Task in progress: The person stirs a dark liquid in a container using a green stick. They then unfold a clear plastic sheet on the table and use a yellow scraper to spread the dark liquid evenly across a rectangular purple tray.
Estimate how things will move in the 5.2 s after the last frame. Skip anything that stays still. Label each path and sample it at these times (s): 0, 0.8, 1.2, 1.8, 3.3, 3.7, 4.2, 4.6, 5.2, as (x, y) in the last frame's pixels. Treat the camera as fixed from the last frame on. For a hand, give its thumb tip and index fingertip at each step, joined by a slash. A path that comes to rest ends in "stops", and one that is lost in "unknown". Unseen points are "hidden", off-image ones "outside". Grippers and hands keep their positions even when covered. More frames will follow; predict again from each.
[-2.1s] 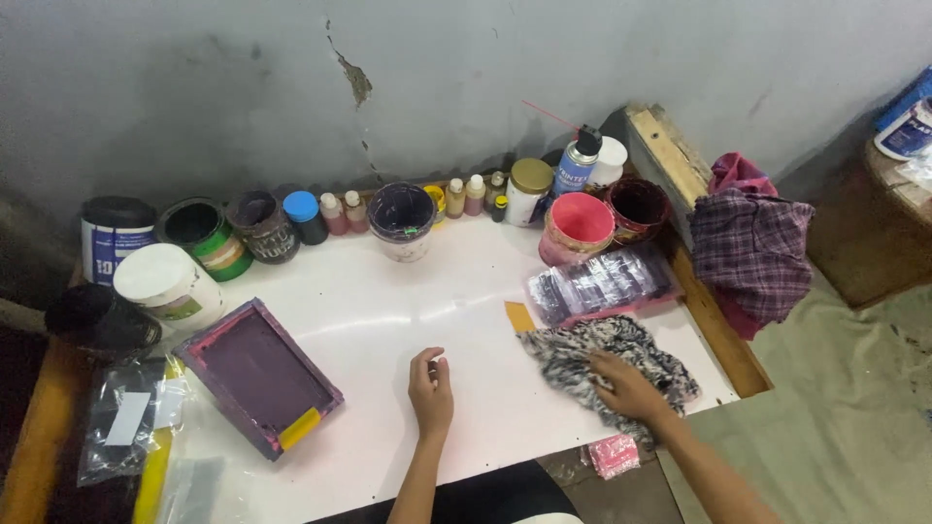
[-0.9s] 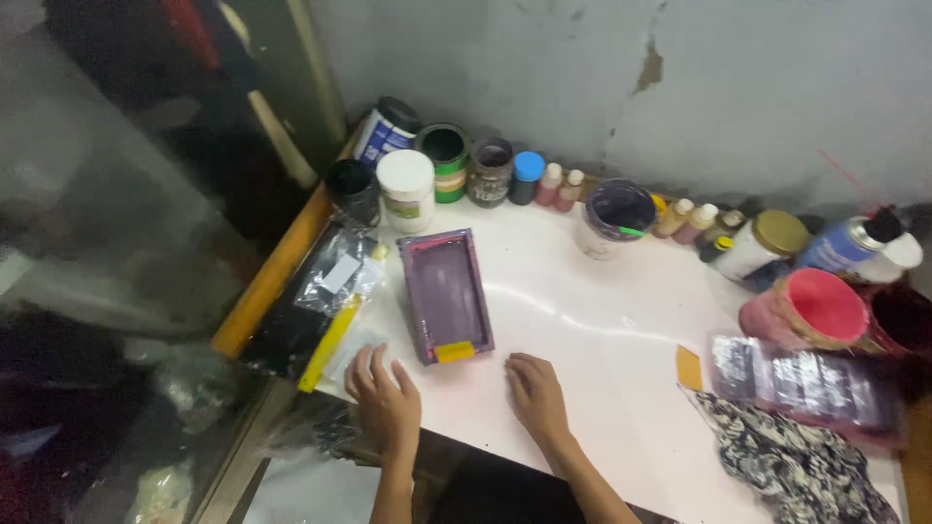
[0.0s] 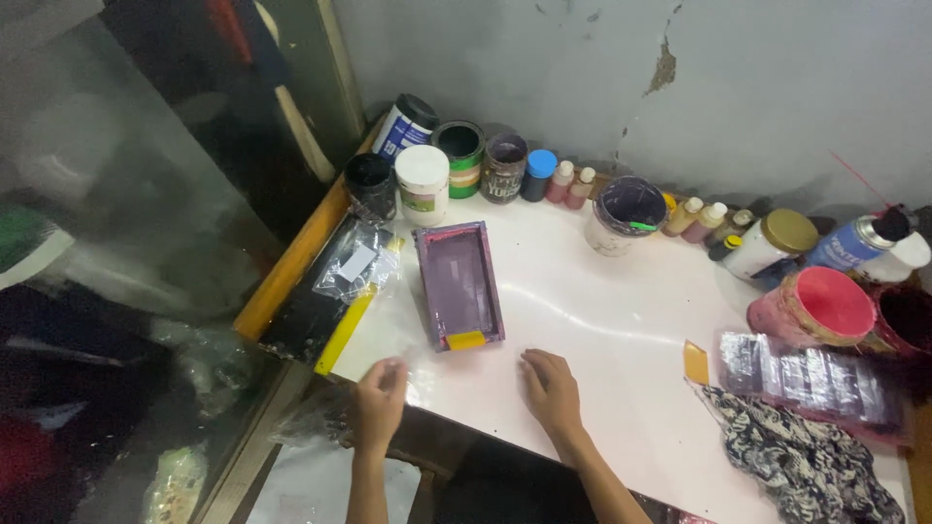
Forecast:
stack of clear plastic sheets: (408, 378) (581, 367) (582, 358) (594, 357) (641, 408) (654, 410) (689, 420) (690, 417) (632, 404)
single clear plastic sheet: hidden hidden hidden hidden (690, 363) (774, 347) (773, 389) (830, 388) (830, 388)
left hand: (406, 367)/(404, 366) (585, 369)/(586, 361) (575, 357)/(577, 358) (564, 353)/(572, 355) (580, 368)/(582, 366) (563, 349)/(562, 341) (651, 417)/(638, 385) (579, 376)/(583, 367) (625, 401)/(605, 384)
right hand: (524, 367)/(521, 356) (585, 361)/(588, 361) (601, 361)/(603, 356) (605, 382)/(627, 360) (644, 435)/(644, 416) (657, 412)/(653, 398) (689, 419)/(684, 410) (669, 449)/(670, 441) (629, 416)/(625, 393)

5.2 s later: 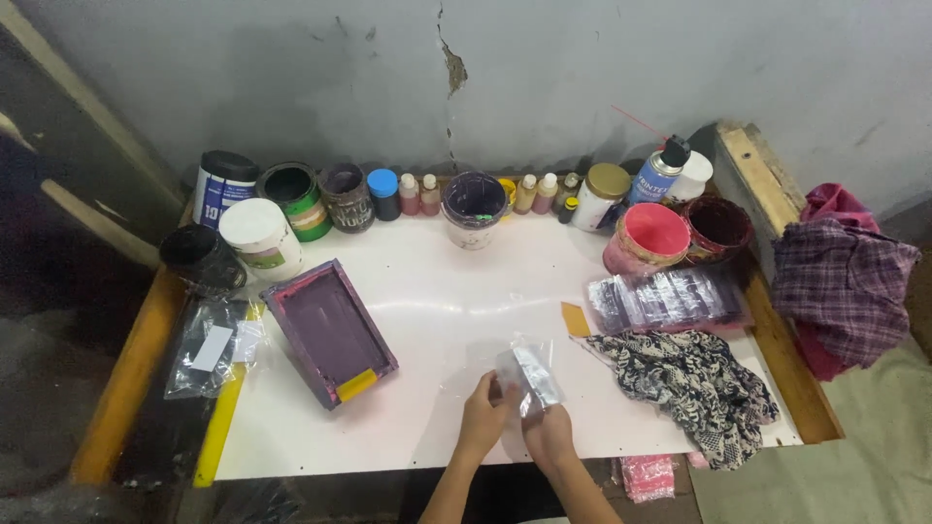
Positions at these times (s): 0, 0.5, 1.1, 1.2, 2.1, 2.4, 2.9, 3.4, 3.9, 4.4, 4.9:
stack of clear plastic sheets: (533, 378) (513, 369) (506, 376) (504, 376) (504, 380) (503, 382) (512, 378) (504, 374) (495, 374) (493, 380) (441, 361)
single clear plastic sheet: (498, 360) (498, 360) (498, 360) (498, 360) (498, 360) (498, 360) hidden hidden hidden hidden (525, 357)
left hand: (518, 382)/(502, 372) (490, 377)/(494, 381) (509, 375)/(509, 388) (507, 374)/(508, 383) (509, 381)/(503, 385) (503, 385)/(499, 386) (444, 383)/(441, 375) (453, 372)/(426, 348) (525, 410)/(515, 382) (483, 386)/(469, 374) (454, 376)/(445, 369)
right hand: (533, 391)/(525, 371) (549, 372)/(536, 355) (517, 411)/(514, 367) (503, 404)/(514, 366) (506, 396)/(510, 384) (524, 383)/(519, 385) (594, 364)/(588, 362) (573, 376)/(584, 359) (523, 395)/(523, 357) (543, 373)/(538, 345) (525, 368)/(526, 361)

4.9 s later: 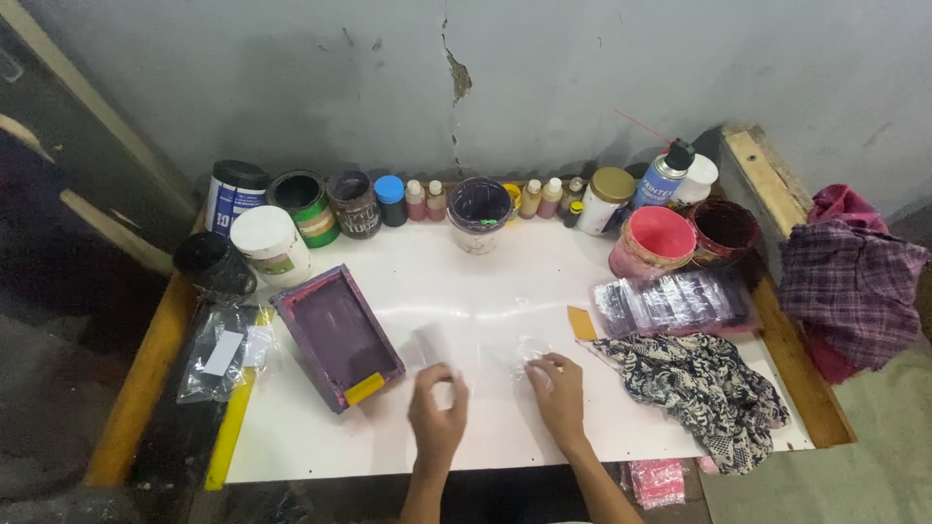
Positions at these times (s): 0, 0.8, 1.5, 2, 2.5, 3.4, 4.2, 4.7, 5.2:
single clear plastic sheet: (524, 357) (547, 365) (554, 381) (553, 383) (556, 381) (516, 339) stops
left hand: (457, 379)/(448, 372) (520, 399)/(524, 383) (519, 400)/(523, 387) (517, 392)/(516, 378) (508, 388)/(501, 380) (515, 363)/(503, 349) (521, 370)/(512, 353) (504, 362)/(491, 350) (506, 362)/(508, 356)
right hand: (529, 372)/(530, 364) (538, 367)/(565, 340) (568, 389)/(583, 373) (577, 372)/(590, 365) (586, 379)/(619, 350) (519, 361)/(519, 359) stops

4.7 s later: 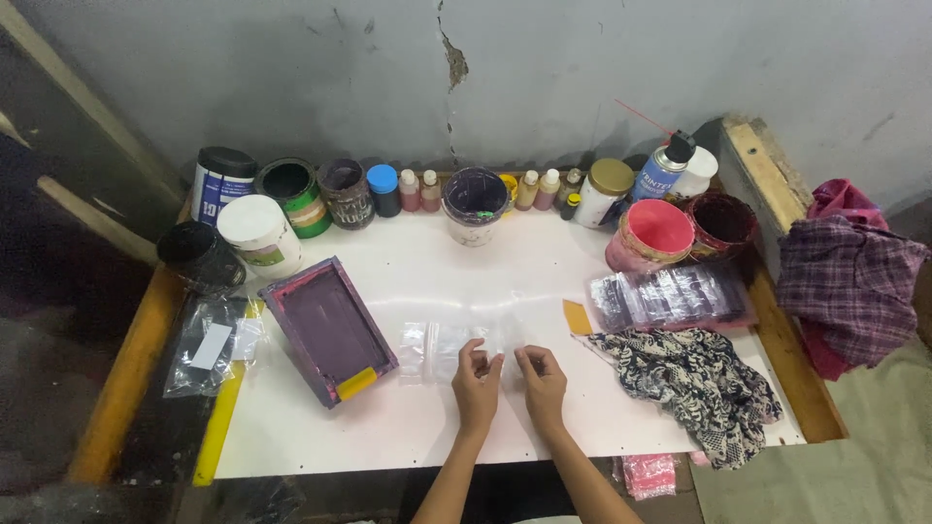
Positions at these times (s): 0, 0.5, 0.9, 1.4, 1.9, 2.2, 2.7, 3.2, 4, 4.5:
left hand: (500, 357)/(486, 345) (501, 358)/(504, 352) (509, 361)/(505, 360) (478, 352)/(478, 352) (503, 359)/(503, 355) (505, 359)/(504, 356) (517, 366)/(518, 357) (504, 364)/(488, 341) (512, 365)/(497, 341) (502, 361)/(494, 344)
right hand: (519, 354)/(519, 354) (521, 354)/(517, 353) (515, 356)/(514, 355) (547, 349)/(537, 351) (531, 354)/(541, 332) (533, 353)/(538, 331) (530, 354)/(536, 335) (523, 363)/(513, 347) (510, 357)/(509, 357) (509, 359)/(510, 354)

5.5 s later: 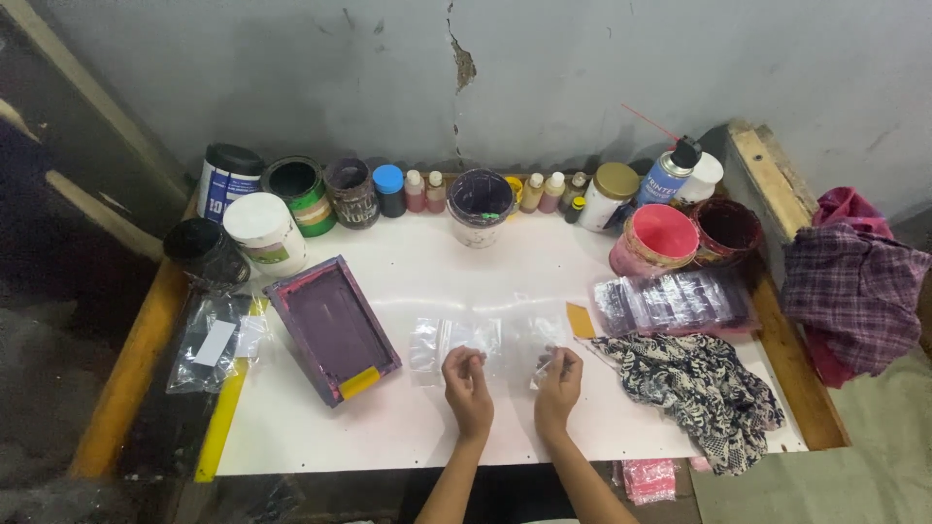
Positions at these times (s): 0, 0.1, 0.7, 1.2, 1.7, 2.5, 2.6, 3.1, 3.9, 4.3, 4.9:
stack of clear plastic sheets: (456, 351) (456, 351) (456, 351) (491, 348) (495, 307) (390, 248) (391, 249) (404, 245) (395, 248) stops
single clear plastic sheet: (527, 344) (527, 343) (519, 342) (531, 304) (538, 302) hidden hidden hidden hidden hidden hidden
left hand: (476, 362)/(467, 350) (484, 361)/(481, 349) (496, 365)/(504, 349) (516, 383)/(565, 388) (460, 288)/(453, 299) (383, 236)/(358, 266) (396, 244)/(363, 273) (423, 268)/(395, 255) (413, 266)/(382, 248) (443, 265)/(434, 260) (430, 263)/(432, 262)
right hand: (560, 352)/(552, 351) (554, 354)/(546, 349) (532, 355)/(535, 351) (542, 314)/(546, 312) (562, 309)/(571, 311) (439, 249)/(449, 247) (440, 252)/(450, 248) (459, 251)/(467, 240) (482, 275)/(484, 268) (480, 278)/(480, 274) (450, 262)/(447, 259)

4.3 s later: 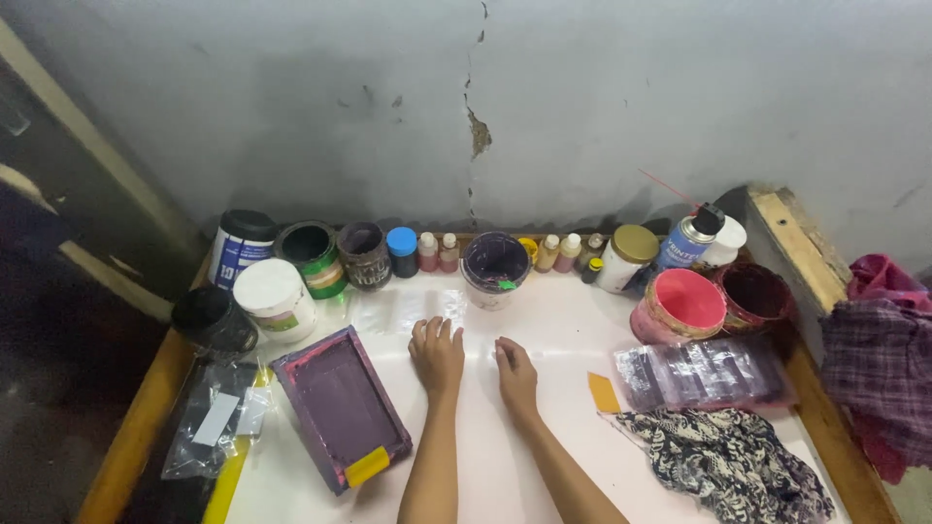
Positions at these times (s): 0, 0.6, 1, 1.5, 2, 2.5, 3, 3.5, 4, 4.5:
stack of clear plastic sheets: (411, 310) (411, 310) (411, 310) (411, 310) (411, 310) (411, 310) (432, 315) (424, 317) stops
single clear plastic sheet: hidden hidden hidden hidden hidden hidden (483, 341) (538, 411) (532, 423) (532, 421)
left hand: (459, 330)/(450, 324) (446, 328)/(448, 327) (439, 330)/(443, 326) (423, 329)/(420, 326) (436, 330)/(434, 326) (424, 333)/(406, 320) (396, 322)/(397, 319) (400, 319)/(400, 317) (383, 321)/(376, 320) (411, 325)/(397, 315)
right hand: (499, 347)/(499, 341) (467, 329)/(464, 324) (463, 346)/(457, 329) (459, 347)/(458, 329) (440, 323)/(429, 316) (460, 334)/(441, 329) (549, 361)/(522, 352) (633, 423)/(613, 445) (597, 428)/(585, 456) (593, 427)/(584, 456)

